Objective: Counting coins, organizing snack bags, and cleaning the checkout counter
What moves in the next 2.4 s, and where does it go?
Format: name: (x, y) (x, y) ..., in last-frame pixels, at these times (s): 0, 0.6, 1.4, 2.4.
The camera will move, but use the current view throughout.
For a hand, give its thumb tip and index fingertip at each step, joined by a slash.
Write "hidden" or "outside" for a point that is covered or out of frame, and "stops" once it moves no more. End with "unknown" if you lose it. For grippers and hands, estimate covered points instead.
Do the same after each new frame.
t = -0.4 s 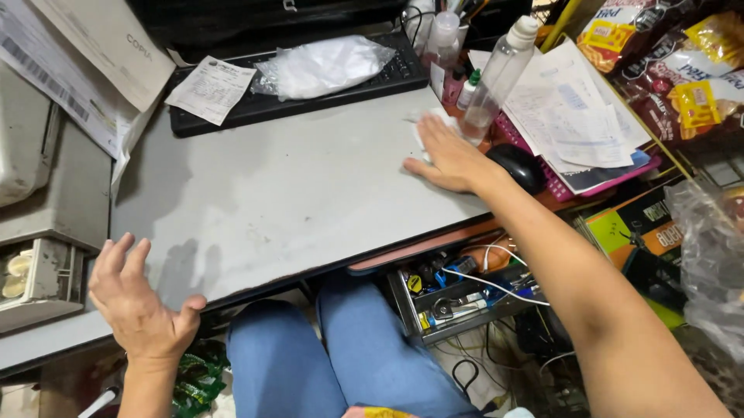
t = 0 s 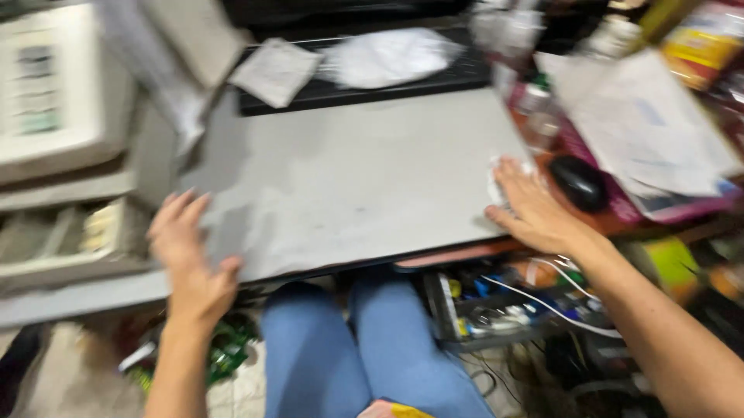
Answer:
white cleaning wipe: (507, 180) (215, 147) (415, 151) (391, 167)
left hand: (238, 266)/(206, 198) (217, 280)/(183, 189) (216, 273)/(190, 191) (212, 290)/(183, 194)
right hand: (486, 213)/(498, 172) (203, 202)/(197, 159) (377, 185)/(396, 138) (359, 219)/(372, 161)

